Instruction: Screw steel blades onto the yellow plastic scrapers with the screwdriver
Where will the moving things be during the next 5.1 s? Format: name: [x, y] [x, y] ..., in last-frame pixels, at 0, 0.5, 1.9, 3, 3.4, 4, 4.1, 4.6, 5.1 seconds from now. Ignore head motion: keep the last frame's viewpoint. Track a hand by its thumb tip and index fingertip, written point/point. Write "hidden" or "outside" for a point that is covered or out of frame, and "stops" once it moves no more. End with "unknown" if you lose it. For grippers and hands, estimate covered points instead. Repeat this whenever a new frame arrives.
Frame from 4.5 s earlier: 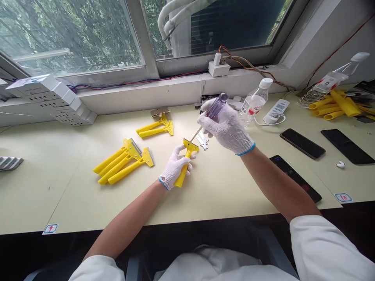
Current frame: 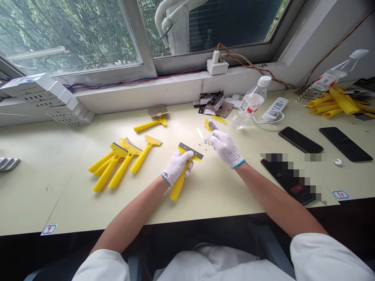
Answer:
screwdriver with purple and red handle: [219, 136] [219, 136] [232, 131] [232, 137] stops
steel blade: [190, 151] [191, 150] [195, 152] [201, 160] stops
small yellow clamp plate: [207, 125] [207, 125] [216, 129] [200, 163] [199, 164] [198, 161] stops
left hand: [195, 152]/[193, 159] [195, 153]/[193, 158] [192, 164]/[197, 160] [198, 172]/[200, 174] [205, 165]/[198, 176] [201, 164]/[197, 175] [201, 164]/[197, 174] [200, 161]/[204, 171] [199, 165]/[197, 176]
right hand: [208, 138]/[211, 144] [222, 138]/[223, 133] [222, 135]/[223, 134] [196, 152]/[195, 150] [194, 155]/[194, 152] [198, 157]/[202, 160] [198, 157]/[202, 160] [197, 160]/[203, 160] [211, 141]/[209, 141]

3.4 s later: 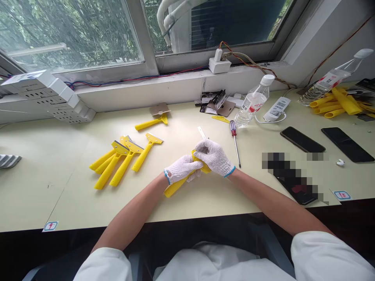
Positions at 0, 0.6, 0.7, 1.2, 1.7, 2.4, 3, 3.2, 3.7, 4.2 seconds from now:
left hand: [206, 164]/[199, 175] [202, 163]/[198, 173] [202, 162]/[198, 173] [201, 160]/[205, 170] [200, 164]/[198, 174] [202, 165]/[198, 176] [205, 165]/[202, 174] [204, 166]/[201, 175] [201, 169]/[201, 174] [201, 172]/[203, 175]
right hand: [195, 154]/[195, 151] [199, 156]/[203, 159] [199, 156]/[203, 159] [198, 159]/[204, 159] [212, 140]/[211, 140] [209, 148]/[208, 150] [197, 154]/[198, 159] [197, 155]/[199, 160] [198, 158]/[197, 159] [198, 162]/[195, 159]

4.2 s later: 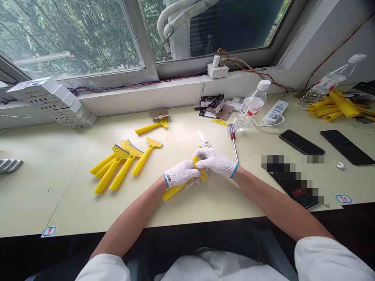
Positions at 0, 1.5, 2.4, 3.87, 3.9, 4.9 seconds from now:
yellow plastic scraper: [184, 180] [190, 161] [182, 164] [185, 168] stops
steel blade: hidden hidden [185, 141] [189, 145] [189, 145] [193, 149]
small yellow clamp plate: [200, 169] [201, 157] [185, 146] [188, 149] [189, 149] [192, 153]
left hand: [200, 176]/[203, 179] [190, 165]/[197, 148] [192, 158]/[189, 161] [194, 161]/[193, 163] [194, 161]/[193, 163] [194, 164]/[192, 165]
right hand: [197, 166]/[194, 162] [200, 156]/[198, 152] [212, 144]/[210, 143] [203, 151]/[198, 153] stops

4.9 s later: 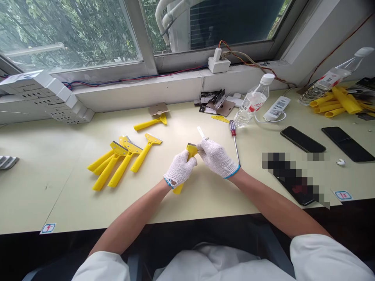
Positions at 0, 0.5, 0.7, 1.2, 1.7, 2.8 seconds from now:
screwdriver with purple and red handle: [234, 137] [234, 137] [235, 137] [233, 130] [244, 131] [219, 127]
left hand: [194, 161]/[192, 162] [196, 161]/[194, 161] [197, 158]/[193, 159] [196, 157]/[193, 156] stops
right hand: [201, 149]/[198, 151] [202, 147]/[206, 144] [223, 136]/[230, 130] [229, 128]/[227, 122] [248, 124]/[253, 124] [215, 132]/[221, 110]

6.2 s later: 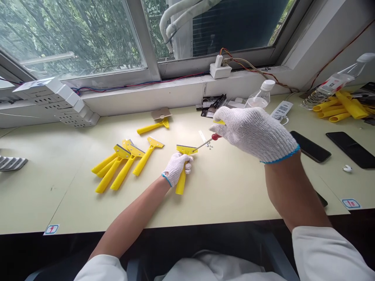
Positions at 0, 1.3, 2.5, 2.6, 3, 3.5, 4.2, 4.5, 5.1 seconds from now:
screwdriver with purple and red handle: hidden hidden [210, 130] [212, 129] [230, 129] [229, 142] [220, 131] stops
left hand: [193, 161]/[190, 157] [191, 161]/[188, 159] [191, 156]/[187, 153] [189, 153]/[188, 153] [191, 150]/[190, 148] [190, 153]/[190, 153] [191, 154]/[191, 156] [195, 156]/[195, 160] [197, 159]/[197, 163]

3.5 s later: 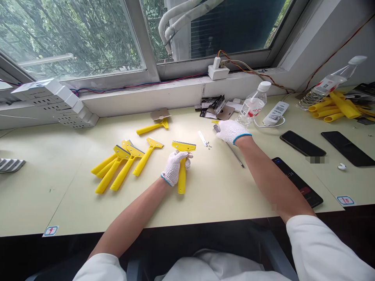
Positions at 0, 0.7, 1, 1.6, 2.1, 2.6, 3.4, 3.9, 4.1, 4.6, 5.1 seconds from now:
screwdriver with purple and red handle: [227, 142] [219, 131] stops
yellow plastic scraper: [183, 166] [184, 167] [185, 168] [185, 169] [188, 156] [186, 153] [178, 155] [185, 161] [187, 161] [189, 164] [191, 163]
steel blade: [184, 142] [185, 143] [186, 144] [188, 145] [192, 141] [189, 138] [184, 133] hidden hidden hidden hidden
small yellow clamp plate: [184, 147] [185, 147] [186, 148] [187, 149] [192, 145] [192, 144] [184, 137] [188, 142] [189, 143] [191, 144] [195, 145]
left hand: [189, 153]/[189, 153] [190, 154]/[191, 156] [194, 156]/[194, 160] [196, 159]/[196, 163] [190, 161]/[187, 141] [187, 160]/[194, 147] [184, 150]/[180, 136] [193, 155]/[187, 143] [195, 155]/[188, 143] [195, 155]/[190, 141] [199, 160]/[195, 141]
right hand: [209, 141]/[213, 139] [212, 149]/[211, 149] [199, 149]/[200, 150] [198, 153]/[196, 149] [198, 149]/[200, 149] [191, 141]/[196, 144] [209, 148]/[213, 148] [196, 142]/[192, 142] [195, 141]/[193, 139] [196, 142]/[192, 140] [198, 140]/[196, 141]

